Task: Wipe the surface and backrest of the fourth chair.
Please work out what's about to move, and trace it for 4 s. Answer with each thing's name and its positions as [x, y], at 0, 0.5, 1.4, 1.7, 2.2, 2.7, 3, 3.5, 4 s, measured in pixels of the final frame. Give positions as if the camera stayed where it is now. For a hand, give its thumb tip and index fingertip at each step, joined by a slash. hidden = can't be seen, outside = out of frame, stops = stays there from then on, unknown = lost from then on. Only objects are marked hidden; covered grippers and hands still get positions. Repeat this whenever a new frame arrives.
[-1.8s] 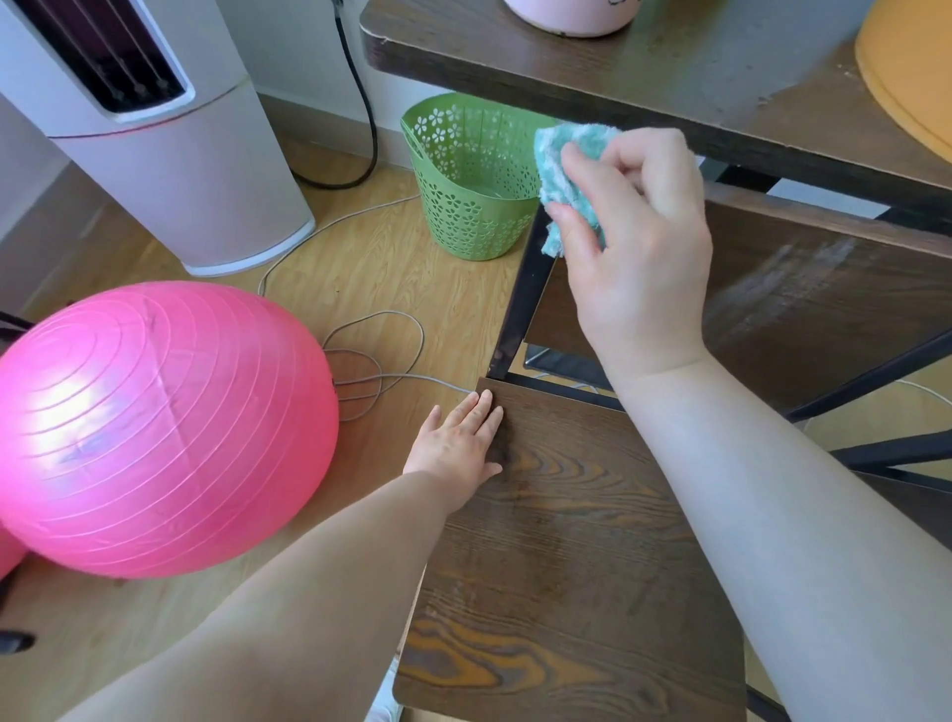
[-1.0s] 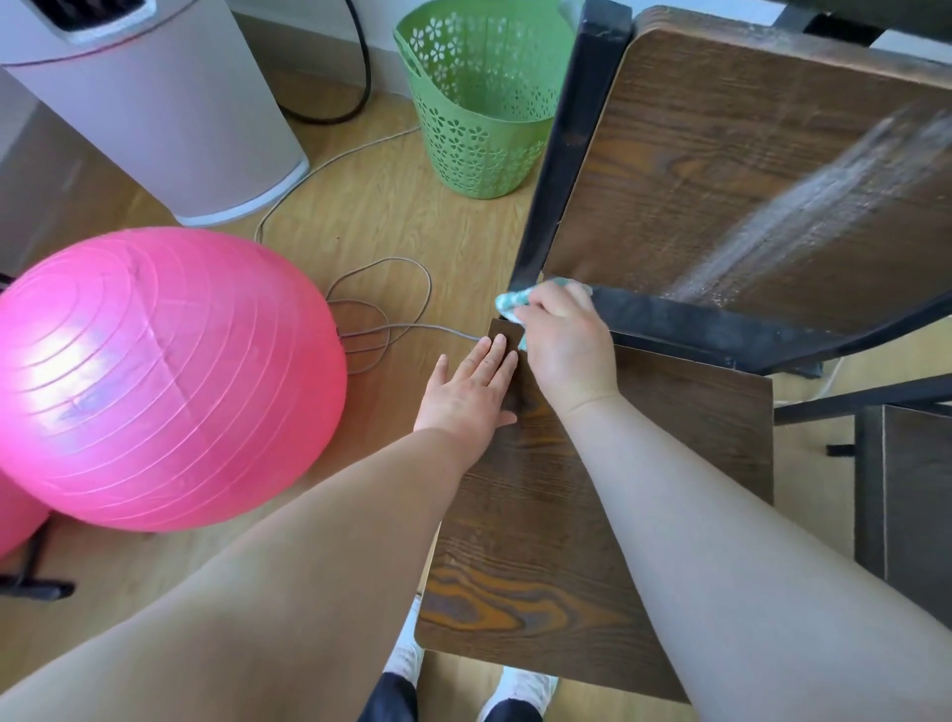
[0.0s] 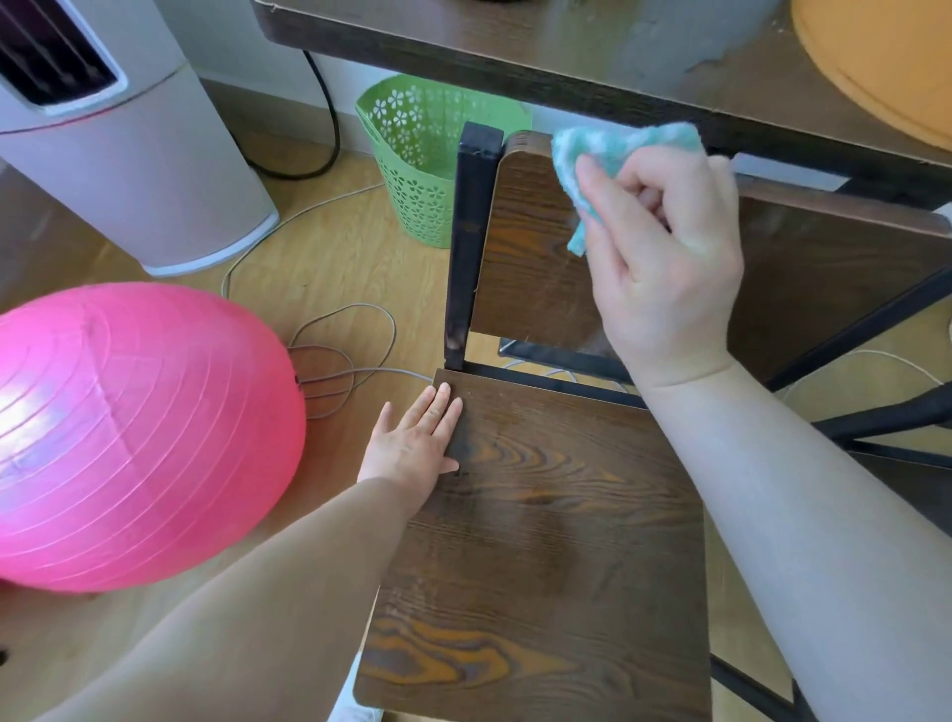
teal and white cleaning cloth: [607, 164] [536, 322] [728, 203] [652, 268] [572, 344] [764, 288] [847, 220] [656, 335] [645, 376]
left hand: [455, 454]/[454, 393] [455, 451]/[453, 392] [495, 465]/[507, 391] stops
right hand: [620, 180]/[612, 150] [541, 347]/[526, 334] [737, 221]/[737, 190] [662, 287]/[646, 270] [582, 366]/[571, 356] [789, 311]/[770, 285] [859, 237]/[856, 210] [667, 360]/[651, 340] [648, 414]/[638, 386]

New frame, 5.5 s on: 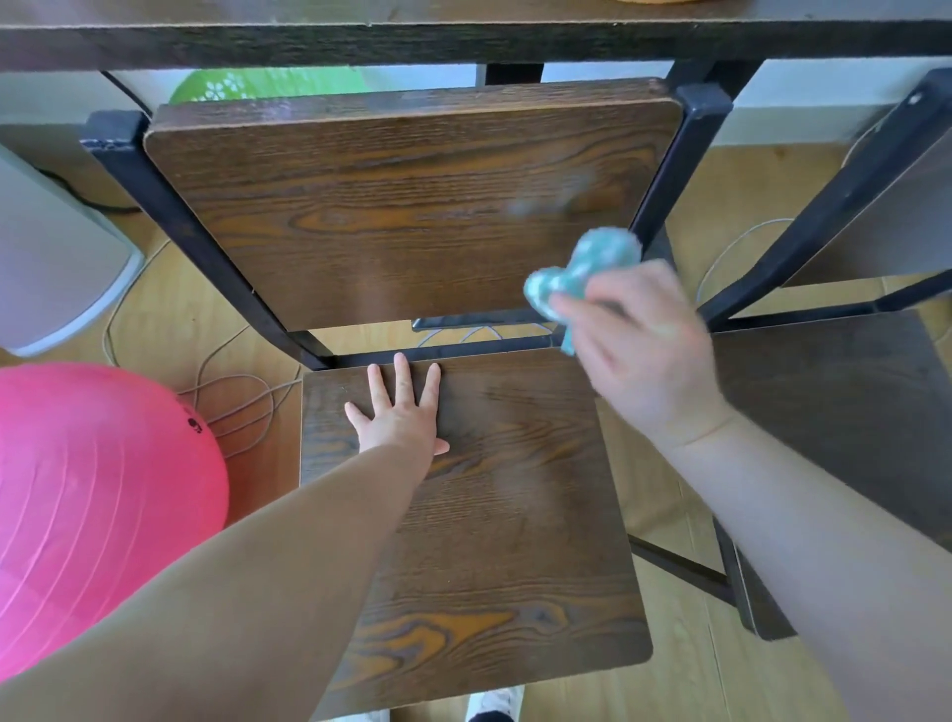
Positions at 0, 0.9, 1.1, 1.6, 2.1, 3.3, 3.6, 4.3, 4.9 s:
teal and white cleaning cloth: [580, 271] [557, 298] [552, 318] [731, 158] [646, 236] [610, 359] [606, 327] [557, 356] [533, 402]
right hand: [597, 296]/[573, 286] [570, 306]/[556, 312] [563, 330]/[550, 333] [748, 186]/[725, 173] [659, 240]/[636, 245] [622, 360]/[614, 345] [616, 329]/[608, 314] [561, 356]/[556, 343] [536, 390]/[533, 380]

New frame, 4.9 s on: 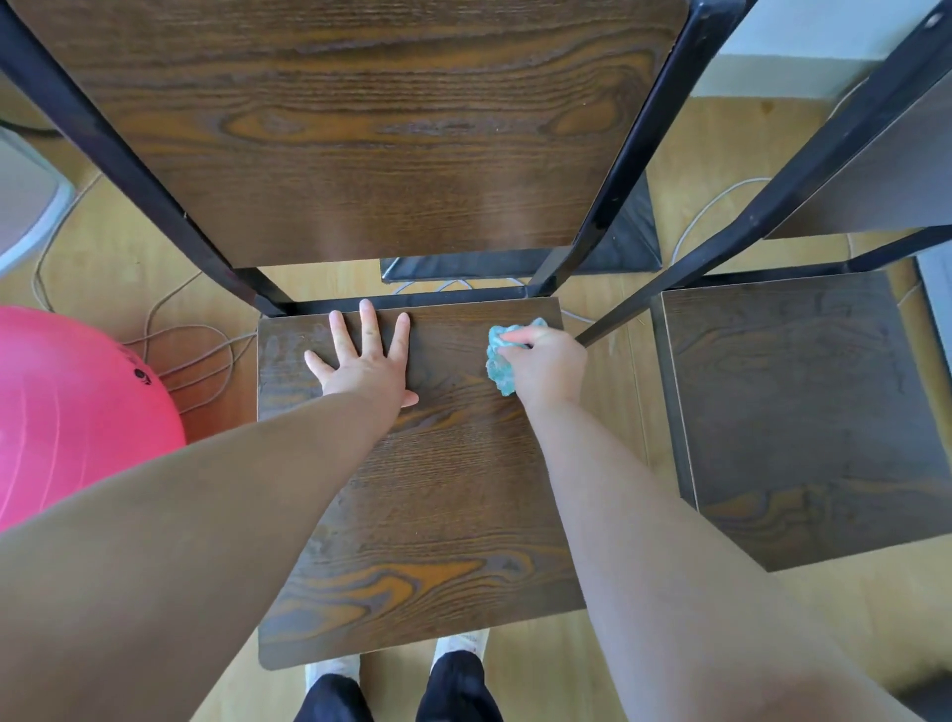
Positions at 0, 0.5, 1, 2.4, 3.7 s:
teal and white cleaning cloth: [506, 354] [488, 413] [573, 349] outside outside
left hand: [414, 389]/[397, 314] [408, 397]/[385, 317] [359, 436]/[325, 348] [370, 422]/[336, 330] [295, 472]/[276, 376]
right hand: [509, 342]/[506, 331] [488, 403]/[491, 388] [603, 337]/[605, 308] outside outside

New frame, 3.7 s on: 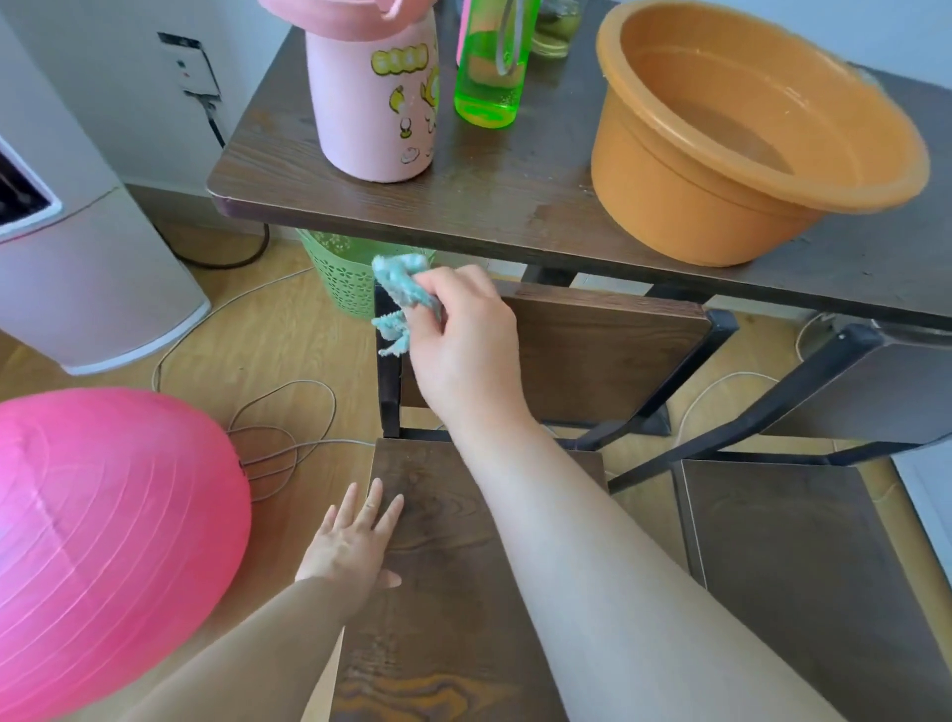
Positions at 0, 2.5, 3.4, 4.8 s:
teal and white cleaning cloth: [400, 295] [552, 443] [533, 444] [509, 472]
right hand: [421, 304]/[417, 288] [546, 442]/[560, 446] [529, 435]/[551, 444] [516, 466]/[514, 452]

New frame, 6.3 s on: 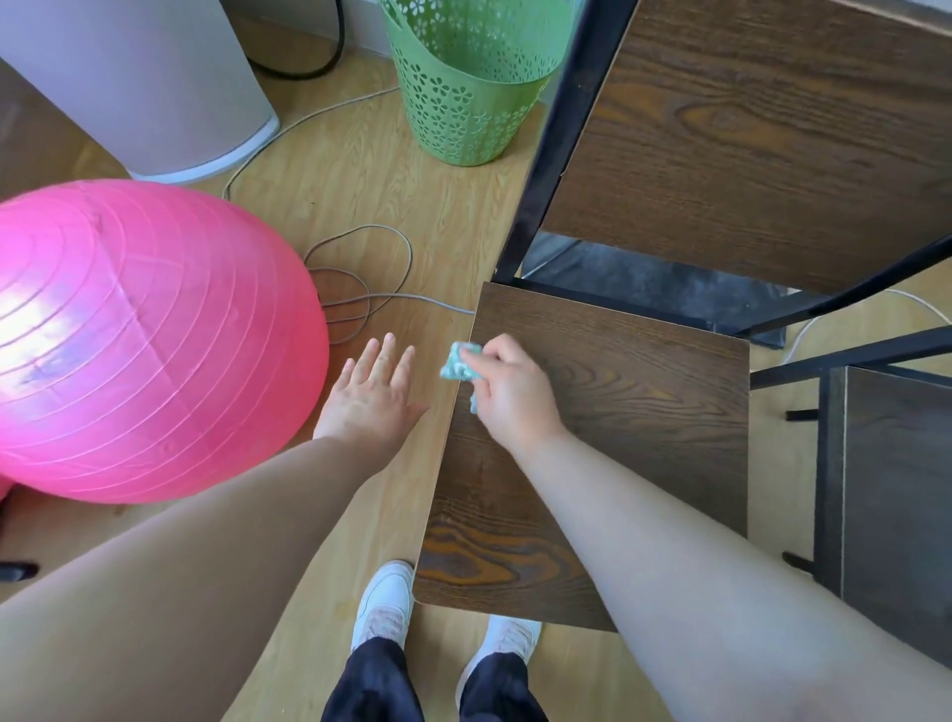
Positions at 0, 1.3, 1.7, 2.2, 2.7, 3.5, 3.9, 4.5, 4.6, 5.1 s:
teal and white cleaning cloth: [463, 366] [629, 385] [457, 497] [730, 418] [627, 334] [569, 475] [666, 483] [421, 560] [456, 526] [589, 333]
left hand: [426, 394]/[407, 339] [451, 395]/[447, 349] [456, 410]/[455, 362] [465, 426]/[461, 376] [466, 419]/[463, 368] [440, 433]/[441, 382] [454, 448]/[449, 392] [420, 455]/[418, 402] [418, 458]/[416, 404] [411, 452]/[409, 401]
right hand: [476, 375]/[468, 361] [647, 395]/[645, 368] [477, 519]/[461, 485] [748, 420]/[751, 402] [646, 338]/[637, 321] [595, 499]/[573, 459] [679, 501]/[679, 465] [440, 576]/[430, 533] [483, 544]/[470, 503] [609, 334]/[610, 315]

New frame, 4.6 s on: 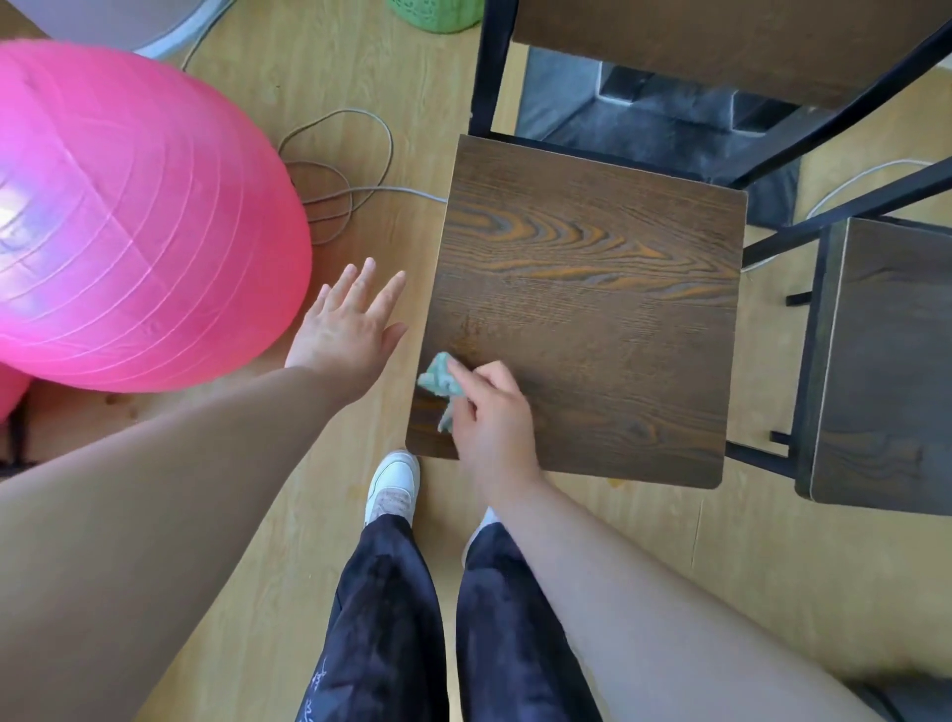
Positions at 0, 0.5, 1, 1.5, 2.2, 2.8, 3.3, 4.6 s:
teal and white cleaning cloth: [440, 381] [572, 185] [452, 290] [412, 449] [563, 449] hidden hidden hidden
left hand: [400, 320]/[394, 268] [392, 317]/[387, 267] [393, 313]/[389, 262] [395, 341]/[396, 287] [469, 327]/[488, 232] unknown
right hand: [467, 396]/[452, 359] [593, 183]/[595, 164] [471, 293]/[448, 284] [434, 455]/[413, 445] [597, 445]/[558, 406] unknown

